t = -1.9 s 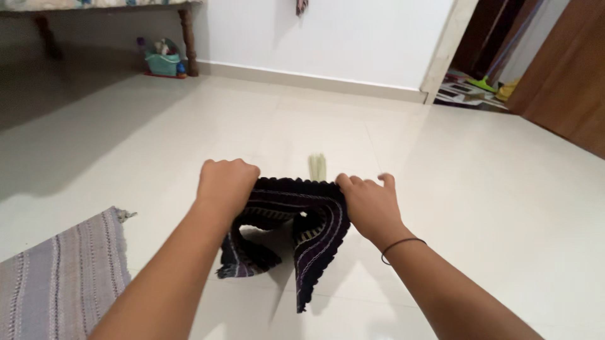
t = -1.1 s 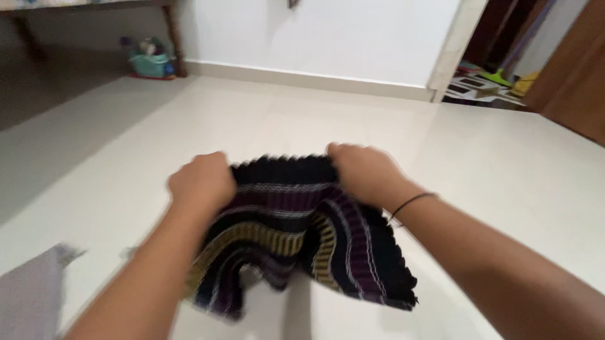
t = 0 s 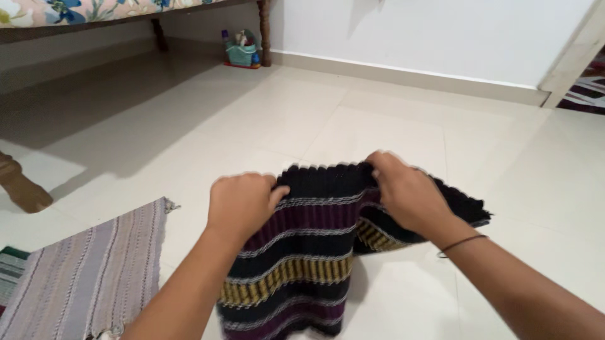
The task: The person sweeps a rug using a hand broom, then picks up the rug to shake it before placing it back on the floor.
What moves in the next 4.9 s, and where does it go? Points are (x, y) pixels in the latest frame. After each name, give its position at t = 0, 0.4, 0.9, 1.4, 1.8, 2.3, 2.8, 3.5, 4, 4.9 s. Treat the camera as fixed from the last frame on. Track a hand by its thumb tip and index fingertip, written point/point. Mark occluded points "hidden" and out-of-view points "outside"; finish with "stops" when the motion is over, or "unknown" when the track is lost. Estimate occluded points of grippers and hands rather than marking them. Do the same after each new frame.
black rug with purple and yellow stripes: (317, 255) (307, 236) (315, 223) (307, 218) (273, 221) (298, 281) (310, 320) (298, 293) (316, 245) (352, 233)
left hand: (290, 189)/(269, 191) (272, 191)/(254, 189) (260, 193)/(246, 184) (245, 192)/(235, 190) (262, 271)/(269, 261) (323, 266)/(313, 246) (294, 277)/(264, 251) (293, 228)/(288, 222) (305, 198)/(292, 195) (305, 206)/(308, 180)
right hand: (382, 175)/(376, 164) (376, 181)/(372, 177) (367, 151)/(363, 146) (341, 175)/(340, 170) (368, 242)/(364, 231) (328, 269)/(322, 245) (309, 287)/(303, 257) (315, 231)/(319, 213) (321, 185)/(330, 177) (387, 178)/(387, 169)

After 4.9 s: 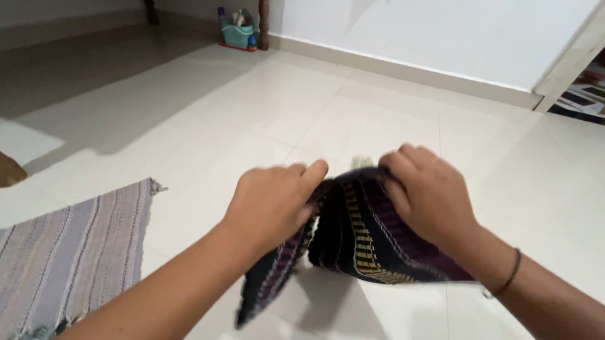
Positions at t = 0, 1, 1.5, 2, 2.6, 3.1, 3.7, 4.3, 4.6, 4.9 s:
black rug with purple and yellow stripes: (352, 236) (347, 262) (345, 220) (329, 259) (346, 260) (349, 267) (313, 241) (317, 299) (300, 321) (306, 339)
left hand: (305, 207)/(308, 180) (316, 232)/(325, 226) (280, 201)/(281, 194) (328, 219)/(329, 208) (290, 197)/(297, 197) (298, 214)/(271, 164) (323, 175)/(300, 184) (287, 175)/(289, 185) (283, 205)/(278, 203) (299, 206)/(293, 208)
right hand: (389, 181)/(389, 172) (360, 225)/(338, 188) (390, 165)/(361, 149) (350, 232)/(347, 219) (376, 195)/(350, 181) (346, 195)/(339, 183) (401, 186)/(432, 148) (288, 174)/(287, 143) (334, 318)/(337, 304) (319, 201)/(316, 173)

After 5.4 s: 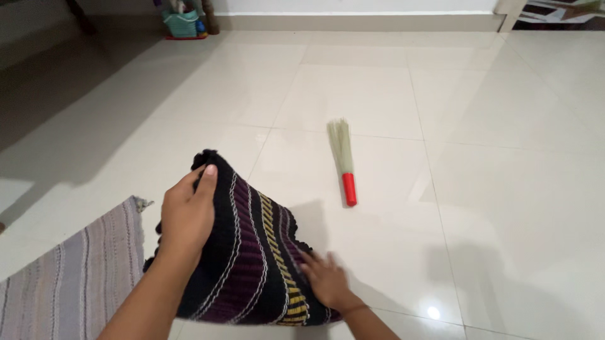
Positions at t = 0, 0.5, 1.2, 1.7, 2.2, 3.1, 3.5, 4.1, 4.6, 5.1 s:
black rug with purple and yellow stripes: (263, 255) (285, 246) (295, 250) (249, 254) (250, 274) (269, 297) (284, 258) (293, 264) (286, 267) (329, 266)
left hand: (212, 169)/(214, 171) (209, 174)/(227, 176) (249, 199)/(258, 196) (201, 175)/(197, 172) (308, 244)/(298, 230) (199, 321)/(180, 328) (237, 199)/(230, 195) (224, 205)/(214, 213) (225, 210)/(225, 217) (230, 205)/(250, 209)
right hand: (302, 269)/(302, 254) (226, 227)/(225, 184) (249, 190)/(238, 158) (273, 233)/(272, 222) (338, 202)/(318, 201) (312, 282)/(315, 278) (263, 154)/(260, 133) (327, 220)/(334, 210) (296, 254)/(294, 231) (243, 215)/(236, 183)

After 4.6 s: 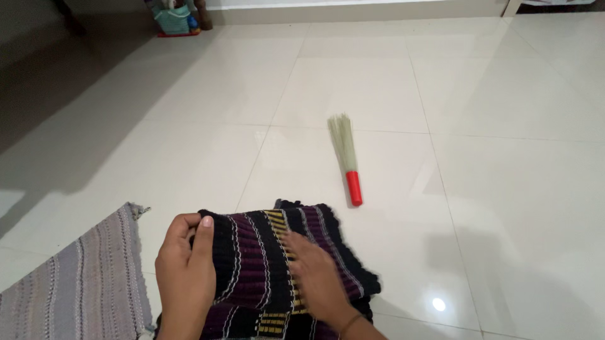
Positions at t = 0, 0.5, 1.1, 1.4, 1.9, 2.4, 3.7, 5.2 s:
black rug with purple and yellow stripes: (279, 279) (325, 278) (308, 287) (317, 276) (302, 278) (290, 281) (220, 228) (295, 280)
left hand: (208, 221)/(211, 227) (211, 217)/(237, 218) (242, 259)/(233, 260) (229, 265)/(235, 255) (214, 259)/(221, 256) (217, 265)/(220, 256) (290, 201)/(285, 168) (303, 303)/(298, 292)
right hand: (290, 261)/(289, 235) (222, 234)/(216, 194) (289, 220)/(285, 208) (231, 249)/(220, 226) (248, 241)/(250, 212) (321, 251)/(324, 233) (296, 177)/(275, 173) (318, 306)/(297, 291)

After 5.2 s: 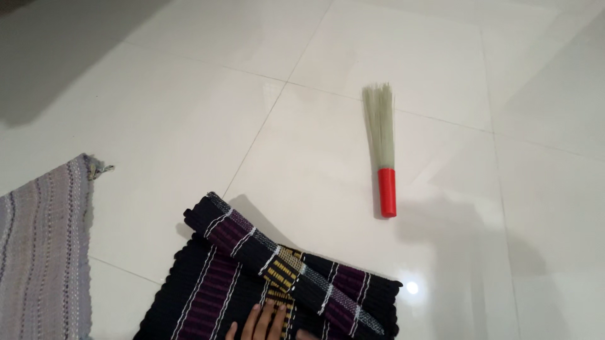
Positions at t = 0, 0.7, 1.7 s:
black rug with purple and yellow stripes: (276, 293) (278, 280) (279, 280)
right hand: outside/(280, 325) (302, 299)/(284, 264) (310, 213)/(323, 187)

